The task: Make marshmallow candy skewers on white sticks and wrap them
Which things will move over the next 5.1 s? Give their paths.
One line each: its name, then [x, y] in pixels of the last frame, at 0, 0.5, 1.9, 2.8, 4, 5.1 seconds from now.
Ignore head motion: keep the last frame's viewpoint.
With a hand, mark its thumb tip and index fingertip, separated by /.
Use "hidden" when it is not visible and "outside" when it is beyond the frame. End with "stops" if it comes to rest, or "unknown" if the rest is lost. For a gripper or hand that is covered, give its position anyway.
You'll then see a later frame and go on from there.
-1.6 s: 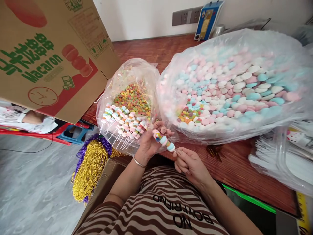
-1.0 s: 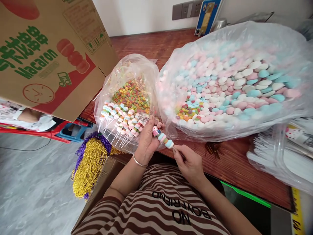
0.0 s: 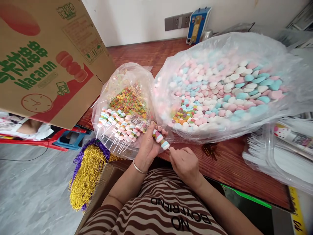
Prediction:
marshmallow candy skewer: [160, 139] [163, 136] [163, 136] [162, 135] [160, 132] [161, 131]
printed clear candy wrapper: [148, 129] [149, 124] [157, 130] stops
left hand: [155, 120]/[157, 129] [146, 124]/[154, 117] [157, 120]/[163, 126] [163, 119]/[161, 126] [163, 120]/[164, 125] [173, 136]/[179, 136]
right hand: [169, 153]/[167, 154] [173, 146]/[172, 152] [172, 148]/[171, 154] [174, 149]/[170, 147] [172, 146]/[169, 154] [172, 143]/[169, 146]

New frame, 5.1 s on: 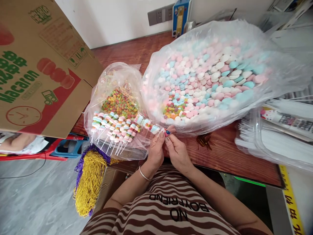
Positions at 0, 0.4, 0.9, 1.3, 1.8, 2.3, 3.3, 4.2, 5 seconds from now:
marshmallow candy skewer: [154, 129] [156, 125] [157, 130] [170, 133] [169, 131] [169, 132] [195, 141] [189, 129] [188, 127]
printed clear candy wrapper: [151, 127] [154, 124] [155, 128] [170, 131] [168, 129] [169, 130] [197, 140] [191, 126] [190, 125]
left hand: [165, 132]/[172, 132] [167, 138]/[168, 131] [165, 140]/[165, 138] [176, 146]/[174, 147] [175, 146]/[174, 145] [176, 145]/[175, 146] [179, 144]/[183, 145] [188, 142]/[184, 144] [179, 139]/[184, 139]
right hand: [166, 139]/[163, 143] [169, 134]/[171, 141] [165, 140]/[165, 148] [183, 149]/[179, 154] [213, 146]/[210, 147] [207, 141]/[206, 139] [197, 147]/[197, 149] [188, 142]/[188, 145] [181, 144]/[184, 139]

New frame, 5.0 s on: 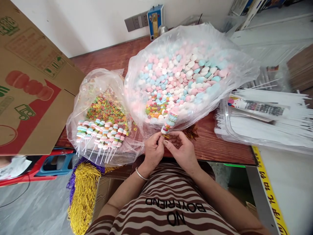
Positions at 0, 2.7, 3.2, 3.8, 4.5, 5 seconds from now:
printed clear candy wrapper: [254, 106] [267, 104] [296, 103] [156, 141] [154, 140] [150, 138]
right hand: [164, 141]/[168, 135] [233, 107]/[228, 107] [250, 107]/[245, 108] [163, 144]/[170, 146] [168, 139]/[169, 140] [177, 138]/[168, 139]

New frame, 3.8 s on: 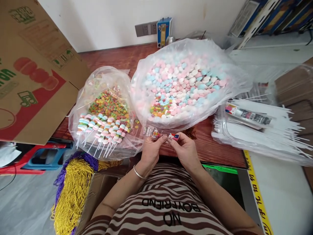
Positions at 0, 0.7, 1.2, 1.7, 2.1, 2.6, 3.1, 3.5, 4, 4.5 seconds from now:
printed clear candy wrapper: [161, 134] [159, 135] [156, 134] [158, 136] [156, 135] [152, 134] [81, 157] [71, 161] [105, 135] [126, 131]
marshmallow candy skewer: hidden hidden hidden hidden hidden hidden hidden [82, 124] [132, 121] [151, 138]
left hand: [168, 136]/[166, 136] [165, 135]/[161, 134] [154, 129]/[153, 134] [161, 132]/[160, 135] [161, 132]/[160, 135] [151, 126]/[152, 134] [79, 152]/[86, 160] [68, 157]/[76, 164] [99, 131]/[105, 141] [124, 124]/[126, 130]
right hand: [166, 139]/[171, 142] [170, 136]/[170, 138] [179, 135]/[170, 136] [165, 143]/[161, 137] [166, 142]/[160, 141] [166, 136]/[164, 133] [117, 137]/[115, 140] [81, 132]/[84, 137] [140, 144]/[140, 144] [169, 156]/[165, 156]

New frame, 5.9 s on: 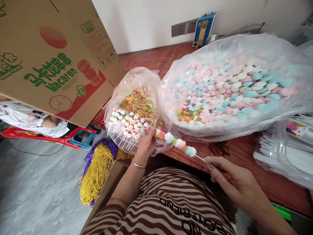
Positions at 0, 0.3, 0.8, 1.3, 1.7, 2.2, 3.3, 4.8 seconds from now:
printed clear candy wrapper: [153, 132] [154, 132] [155, 133] [158, 133] [158, 132] [158, 133] [162, 133] [159, 128]
marshmallow candy skewer: [181, 145] [182, 144] [184, 146] [186, 146] [188, 147] [187, 146] [190, 145] [174, 144]
left hand: [156, 126]/[153, 130] [158, 125]/[154, 130] [159, 127]/[154, 132] [161, 128]/[158, 135] [161, 127]/[158, 134] [161, 128]/[159, 135] [165, 128]/[162, 139] [162, 120]/[164, 123]
right hand: [211, 166]/[203, 162] [212, 167]/[205, 162] [213, 167]/[206, 163] [214, 166]/[209, 161] [219, 167]/[213, 162] [217, 165]/[211, 162] [214, 165]/[213, 165] [192, 164]/[188, 162]

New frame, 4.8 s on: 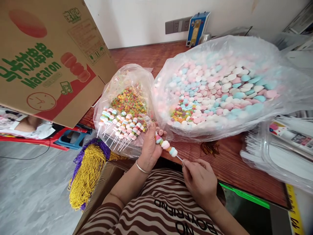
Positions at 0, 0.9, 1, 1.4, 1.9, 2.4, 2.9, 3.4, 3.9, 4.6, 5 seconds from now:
printed clear candy wrapper: [152, 129] [153, 122] [152, 123] [156, 124] [158, 125] [159, 124] [160, 122] [158, 125] [167, 123] [165, 126] [168, 126]
marshmallow candy skewer: [166, 146] [167, 141] [167, 141] [168, 143] [171, 139] [171, 140] [174, 137] [171, 140] [176, 134] stops
left hand: [155, 121]/[157, 124] [148, 121]/[157, 113] [155, 117]/[159, 118] [160, 112]/[162, 122] [160, 120]/[171, 123] [163, 116]/[167, 124] [158, 118]/[170, 117] [162, 116]/[164, 122] [181, 129]/[182, 134] [166, 117]/[173, 122] [171, 122]/[175, 121]
right hand: [184, 164]/[180, 163] [181, 156]/[178, 163] [179, 156]/[174, 164] [181, 158]/[176, 154] [181, 154]/[177, 161] [180, 155]/[177, 150] [183, 150]/[179, 157] [180, 156]/[176, 152] [182, 145]/[180, 148] [182, 149]/[178, 156] [182, 146]/[179, 152]

